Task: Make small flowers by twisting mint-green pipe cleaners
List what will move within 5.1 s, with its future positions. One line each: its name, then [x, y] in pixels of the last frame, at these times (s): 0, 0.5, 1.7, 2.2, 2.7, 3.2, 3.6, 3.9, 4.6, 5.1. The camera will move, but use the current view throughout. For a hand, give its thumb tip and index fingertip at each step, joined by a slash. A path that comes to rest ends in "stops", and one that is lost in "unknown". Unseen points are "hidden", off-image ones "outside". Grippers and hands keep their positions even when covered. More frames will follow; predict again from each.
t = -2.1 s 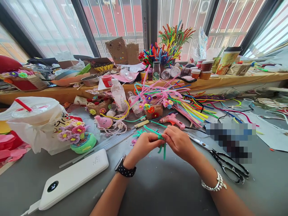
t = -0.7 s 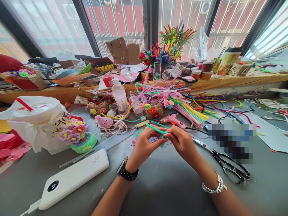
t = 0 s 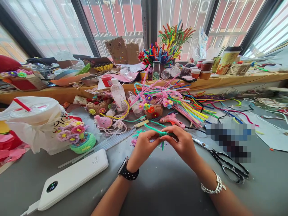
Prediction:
mint-green twisted pipe cleaners: [162, 134] [163, 135] [158, 131] [159, 129] [161, 129] [161, 133] [160, 133] [159, 133] [162, 134] [166, 141]
left hand: [167, 138]/[165, 139] [166, 139]/[166, 143] [163, 136]/[163, 129] [161, 134]/[160, 134] [162, 133]/[162, 128] [165, 136]/[163, 132] [164, 135]/[162, 132] [164, 136]/[164, 132] [166, 137]/[165, 134] [166, 144]/[169, 145]
right hand: [163, 136]/[163, 132] [165, 135]/[165, 137] [172, 128]/[168, 125] [167, 138]/[162, 136] [166, 137]/[164, 131] [167, 136]/[163, 133] [166, 136]/[160, 134] [167, 135]/[161, 134] [168, 134]/[163, 133] [168, 134]/[168, 137]

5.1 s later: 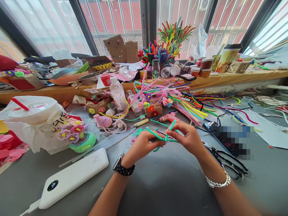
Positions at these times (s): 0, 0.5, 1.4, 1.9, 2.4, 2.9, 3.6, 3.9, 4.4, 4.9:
mint-green twisted pipe cleaners: [166, 139] [167, 144] [161, 133] [160, 130] [157, 128] [159, 127] [157, 128] [159, 130] [160, 129] [168, 139]
left hand: [166, 142]/[169, 144] [168, 146]/[171, 150] [164, 136]/[165, 138] [162, 133]/[162, 134] [158, 129]/[158, 133] [159, 129]/[160, 130] [158, 128]/[159, 128] [160, 130]/[162, 129] [160, 131]/[163, 126] [164, 141]/[172, 141]
right hand: [168, 133]/[168, 135] [166, 132]/[168, 136] [166, 133]/[164, 133] [165, 131]/[162, 134] [160, 136]/[160, 146] [168, 128]/[167, 125] [163, 137]/[159, 135] [163, 140]/[159, 140] [165, 140]/[160, 141] [171, 131]/[173, 135]

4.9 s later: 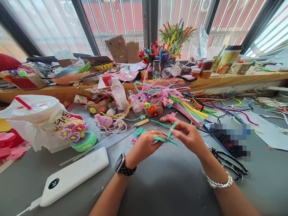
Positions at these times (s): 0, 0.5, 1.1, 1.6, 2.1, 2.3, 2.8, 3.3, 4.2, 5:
mint-green twisted pipe cleaners: [168, 139] [162, 133] [162, 132] [159, 127] [156, 125] [161, 128] [162, 131] [161, 132] [162, 134] [159, 140]
left hand: [165, 141]/[172, 141] [164, 137]/[166, 138] [164, 135]/[164, 136] [160, 129]/[160, 129] [159, 130]/[160, 128] [162, 132]/[162, 129] [164, 133]/[164, 131] [165, 135]/[162, 130] [162, 138]/[163, 134] [157, 128]/[161, 147]
right hand: [171, 131]/[173, 135] [172, 126]/[176, 108] [168, 130]/[165, 130] [164, 132]/[164, 137] [172, 126]/[169, 122] [167, 130]/[164, 128] [165, 132]/[161, 130] [163, 133]/[161, 133] [163, 135]/[165, 140] [165, 139]/[163, 141]

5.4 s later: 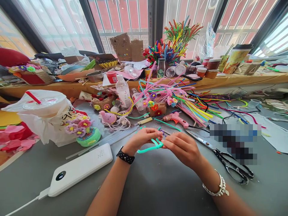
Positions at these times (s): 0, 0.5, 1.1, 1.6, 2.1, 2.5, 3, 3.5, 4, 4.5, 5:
mint-green twisted pipe cleaners: [159, 145] [167, 129] [165, 139] [156, 147] [157, 142] [167, 127] [164, 129] [166, 131] [169, 129] [170, 127] [173, 123]
left hand: [163, 133]/[162, 138] [163, 135]/[164, 143] [161, 133]/[156, 141] [159, 127]/[155, 132] [162, 134]/[158, 137] [164, 131]/[160, 134] [162, 126]/[160, 136] [168, 135]/[164, 140] [170, 137]/[167, 141] [168, 137]/[168, 141] [172, 133]/[173, 134]
right hand: [165, 147]/[161, 146] [171, 130]/[171, 135] [169, 138]/[168, 141] [159, 148]/[159, 149] [159, 142]/[161, 145] [169, 128]/[171, 134] [167, 131]/[169, 134] [169, 131]/[168, 134] [171, 130]/[171, 135] [173, 127]/[172, 131] [178, 123]/[176, 128]

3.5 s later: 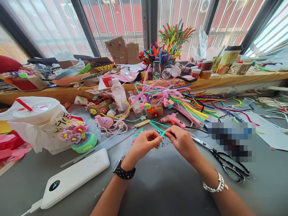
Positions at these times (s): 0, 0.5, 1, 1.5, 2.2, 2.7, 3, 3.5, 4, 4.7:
mint-green twisted pipe cleaners: [163, 134] [166, 132] [167, 129] [169, 125] [166, 138] [159, 152] [158, 150] [160, 140] [167, 126] [169, 124]
left hand: [165, 138]/[161, 143] [166, 139]/[164, 144] [165, 139]/[165, 144] [169, 135]/[170, 136] [163, 138]/[162, 141] [156, 137]/[158, 140] [155, 138]/[155, 142] [157, 139]/[156, 143] [166, 136]/[166, 139] [166, 133]/[169, 137]
right hand: [166, 133]/[165, 136] [167, 133]/[167, 137] [169, 129]/[169, 133] [174, 125]/[173, 130] [170, 136]/[171, 143] [161, 151]/[164, 156] [161, 149]/[163, 154] [162, 140]/[163, 144] [170, 126]/[171, 132] [172, 124]/[172, 130]

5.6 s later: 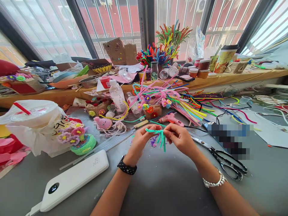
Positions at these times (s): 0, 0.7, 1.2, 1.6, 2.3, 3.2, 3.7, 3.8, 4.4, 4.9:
mint-green twisted pipe cleaners: [161, 133] [160, 133] [161, 135] [158, 129] [158, 129] [159, 131] [163, 138] [165, 138] [160, 129] [159, 129]
left hand: [154, 126]/[159, 125] [164, 138]/[161, 140] [164, 138]/[164, 132] [157, 131]/[158, 127] [158, 130]/[157, 126] [160, 133]/[163, 127] [163, 142]/[165, 134] [163, 141]/[163, 134] [160, 132]/[160, 127] [160, 133]/[157, 126]
right hand: [164, 131]/[165, 136] [163, 133]/[163, 138] [162, 133]/[164, 140] [165, 130]/[162, 127] [161, 137]/[158, 136] [162, 140]/[159, 140] [166, 133]/[166, 136] [167, 132]/[167, 135] [166, 129]/[165, 131] [164, 133]/[158, 128]

